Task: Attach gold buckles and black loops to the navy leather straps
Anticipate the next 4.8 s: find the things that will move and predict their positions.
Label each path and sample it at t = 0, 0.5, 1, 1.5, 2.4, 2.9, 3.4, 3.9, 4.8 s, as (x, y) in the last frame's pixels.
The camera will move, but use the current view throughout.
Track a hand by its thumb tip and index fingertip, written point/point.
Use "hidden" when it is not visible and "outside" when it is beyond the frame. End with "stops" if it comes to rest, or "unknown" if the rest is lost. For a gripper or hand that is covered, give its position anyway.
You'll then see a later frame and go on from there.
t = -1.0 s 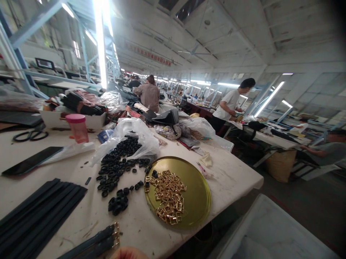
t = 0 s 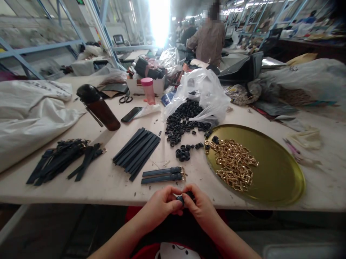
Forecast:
bunch of navy straps with gold buckles: (163, 175) (163, 175) (163, 175) (163, 175) (151, 166) (73, 160) (84, 161) stops
navy strap with gold buckle: (180, 199) (178, 202) (174, 189) (175, 187) hidden hidden hidden hidden hidden
navy leather strap: hidden hidden hidden hidden hidden hidden hidden (171, 200) (173, 184)
left hand: (181, 205)/(183, 197) (180, 205)/(177, 216) (174, 193)/(169, 205) (174, 187)/(168, 203) (139, 167)/(146, 162) (106, 154)/(105, 147) (146, 149)/(145, 148) (178, 187)/(177, 191) (165, 171)/(163, 172)
right hand: (183, 195)/(183, 198) (184, 198)/(182, 199) (180, 188)/(178, 188) (181, 185)/(180, 187) (196, 176)/(193, 167) (188, 177)/(186, 172) (188, 180)/(184, 177) (186, 170)/(186, 174) (193, 205)/(196, 206)

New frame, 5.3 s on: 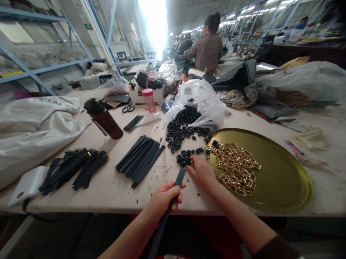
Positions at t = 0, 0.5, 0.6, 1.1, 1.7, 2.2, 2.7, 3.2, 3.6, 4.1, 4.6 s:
navy leather strap: (169, 207) (169, 205) (168, 204) (167, 208) (173, 192) (175, 192) (177, 193) (180, 190) (173, 186) (175, 186) (162, 193)
small black loop: hidden (191, 171) (191, 171) (190, 174) (189, 176) (190, 185) (185, 188) (185, 186) (180, 182) hidden hidden
left hand: (181, 187)/(184, 187) (177, 182)/(182, 183) (176, 182)/(182, 186) (179, 186)/(182, 187) (180, 187)/(182, 194) (181, 191)/(178, 199) (184, 193)/(183, 201) (182, 188)/(183, 182) (182, 183)/(182, 185) (183, 184)/(182, 188) (174, 185)/(175, 178)
right hand: (191, 164)/(191, 161) (191, 171)/(190, 172) (191, 172)/(189, 173) (192, 170)/(188, 169) (190, 177)/(191, 177) (192, 184)/(190, 183) (187, 187)/(187, 185) (187, 182)/(186, 180) (197, 177)/(194, 177) (188, 181)/(188, 186) (190, 179)/(189, 182)

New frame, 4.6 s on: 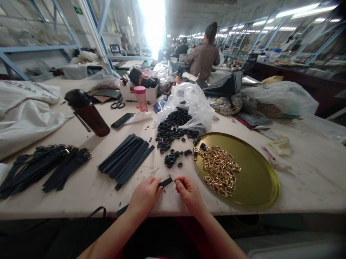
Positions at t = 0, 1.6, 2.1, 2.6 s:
right hand: (176, 181)/(174, 183) (173, 186)/(173, 186) (177, 189)/(176, 188) (175, 194)/(174, 197)

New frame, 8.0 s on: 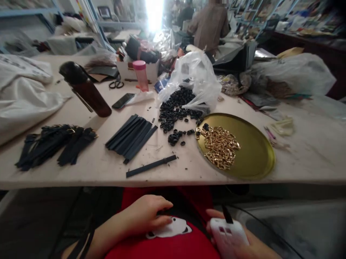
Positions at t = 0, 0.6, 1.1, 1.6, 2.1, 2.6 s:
white power bank: (230, 240) (186, 221) (179, 207) (193, 233) (194, 251) outside
left hand: (169, 219)/(174, 208) (178, 219)/(194, 223) (185, 224)/(191, 206) (181, 258)/(193, 229) outside/(196, 237) outside/(197, 251)
right hand: (240, 253)/(212, 211) (203, 204)/(193, 176) (197, 211)/(188, 190) (173, 211)/(171, 205) (182, 204)/(176, 199) (179, 205)/(175, 204)

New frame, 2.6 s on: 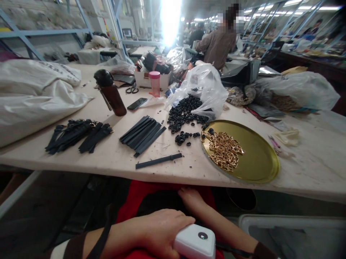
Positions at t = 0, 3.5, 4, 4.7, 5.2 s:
black smartphone: (137, 104) (112, 160) (177, 142) (185, 140) (187, 142)
left hand: outside/(198, 234) (126, 144)/(132, 138) (187, 120)/(185, 117) (189, 129)/(192, 124) (200, 130)/(200, 130)
right hand: (181, 200)/(177, 200) (159, 152)/(150, 158) (197, 124)/(179, 128) (205, 125)/(190, 124) (204, 128)/(189, 127)

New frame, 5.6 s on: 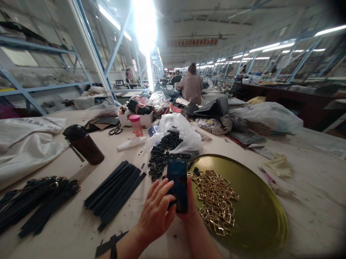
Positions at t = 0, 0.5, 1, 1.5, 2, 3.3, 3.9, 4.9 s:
left hand: (172, 201)/(175, 200) (181, 213)/(182, 211) (177, 208)/(180, 206) (177, 210)/(179, 208) (178, 204)/(180, 199) (172, 212)/(174, 211) (176, 212)/(176, 200) (176, 222)/(178, 206)

